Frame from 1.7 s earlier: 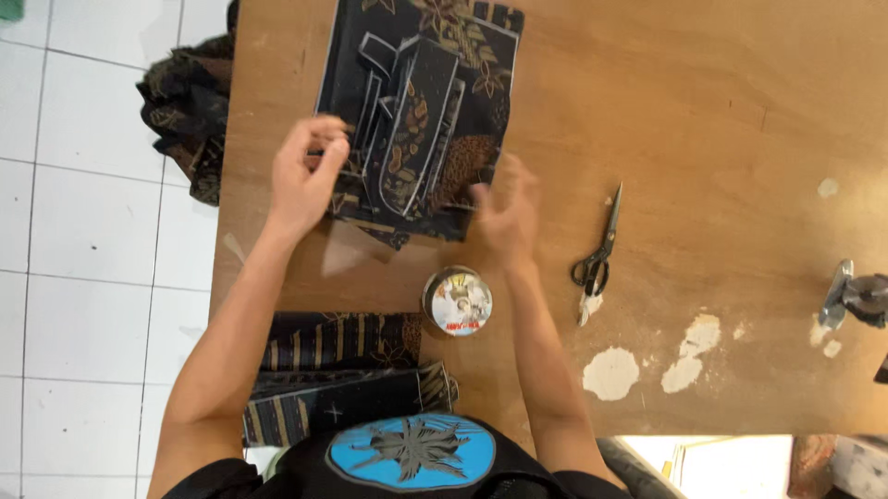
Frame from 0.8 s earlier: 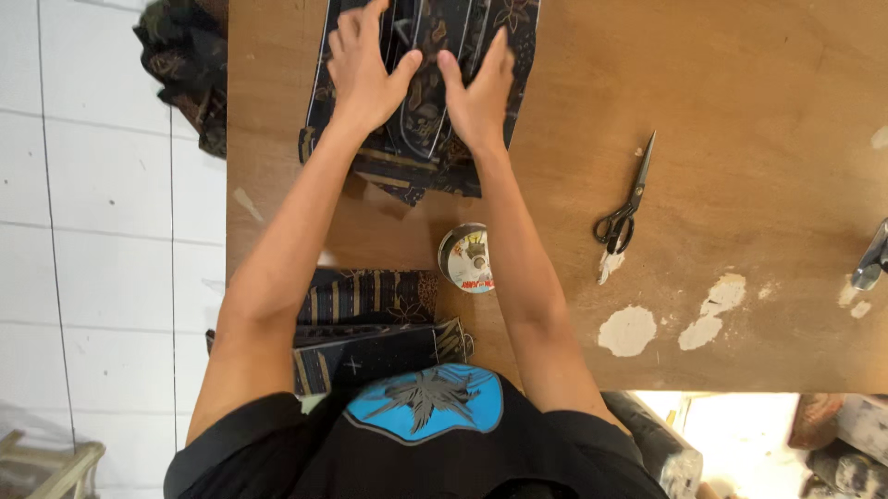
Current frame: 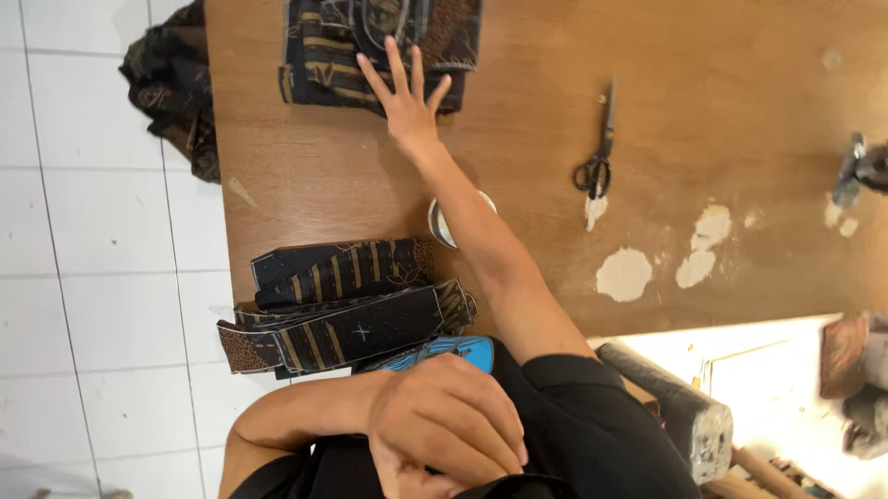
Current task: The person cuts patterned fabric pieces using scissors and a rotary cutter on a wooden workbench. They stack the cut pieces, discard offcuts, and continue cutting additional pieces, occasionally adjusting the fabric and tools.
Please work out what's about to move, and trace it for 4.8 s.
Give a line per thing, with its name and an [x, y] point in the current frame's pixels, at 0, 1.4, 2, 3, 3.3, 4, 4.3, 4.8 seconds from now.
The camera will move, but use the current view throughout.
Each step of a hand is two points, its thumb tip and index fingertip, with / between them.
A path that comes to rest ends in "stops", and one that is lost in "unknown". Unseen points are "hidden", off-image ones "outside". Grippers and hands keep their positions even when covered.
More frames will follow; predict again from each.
stack of cut dark patterned fabric pieces: [384, 39] outside hidden hidden hidden hidden hidden hidden
black face mask: hidden hidden [677, 414] outside outside outside outside outside
left hand: [467, 479]/[493, 474] outside outside outside outside outside outside outside
right hand: [407, 110]/[353, 55] outside outside outside outside outside outside outside

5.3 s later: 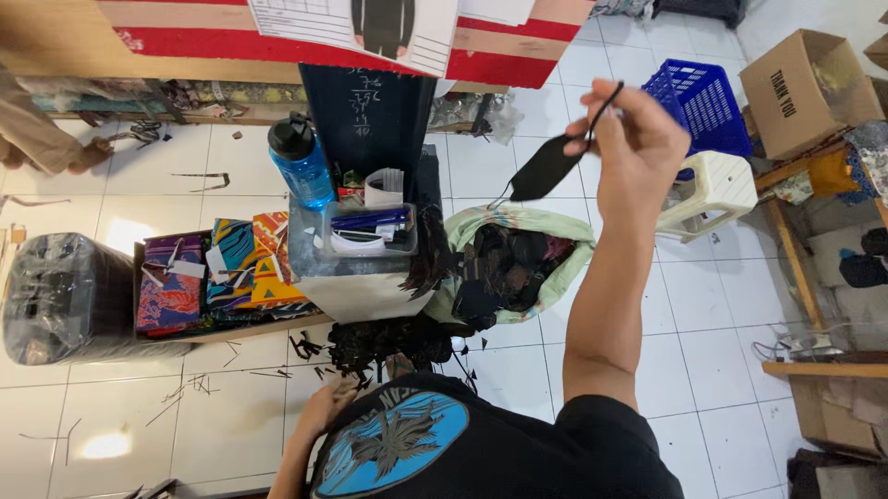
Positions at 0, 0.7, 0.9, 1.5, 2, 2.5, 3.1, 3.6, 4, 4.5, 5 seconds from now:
black face mask: [547, 168] [507, 122] [484, 131] [484, 131] hidden hidden hidden hidden hidden hidden hidden
left hand: [361, 387]/[356, 374] [338, 411]/[337, 412] [336, 393]/[334, 396] [313, 448]/[323, 446] [157, 422]/[169, 426] unknown
right hand: [604, 108]/[599, 87] [593, 19]/[596, 11] [645, 40]/[626, 43] [347, 391]/[349, 393] [274, 369]/[282, 369] [103, 363]/[116, 363] outside outside outside outside outside

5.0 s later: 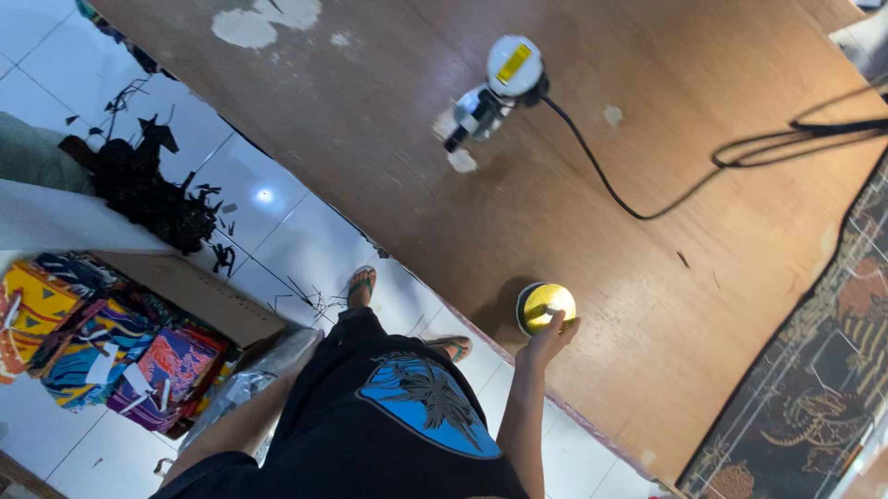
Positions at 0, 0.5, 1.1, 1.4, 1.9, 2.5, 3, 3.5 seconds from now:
round weight with yellow top: [547, 309] [362, 82] hidden hidden hidden hidden hidden hidden
electric rotary fabric cutter: [499, 83] [499, 83] [517, 112] [558, 174] [643, 221] [640, 266] [655, 274] [657, 278]
left hand: [344, 322]/[365, 337] [305, 297]/[310, 308] [331, 318]/[336, 316] [387, 335]/[392, 334] [577, 393]/[568, 397] outside/[686, 498] outside outside
right hand: [564, 307]/[581, 310] [441, 170]/[466, 164] [471, 127]/[491, 142] [523, 199]/[551, 182] [601, 240]/[618, 226] [601, 300]/[615, 274] [614, 297]/[627, 280] [613, 302]/[625, 283]

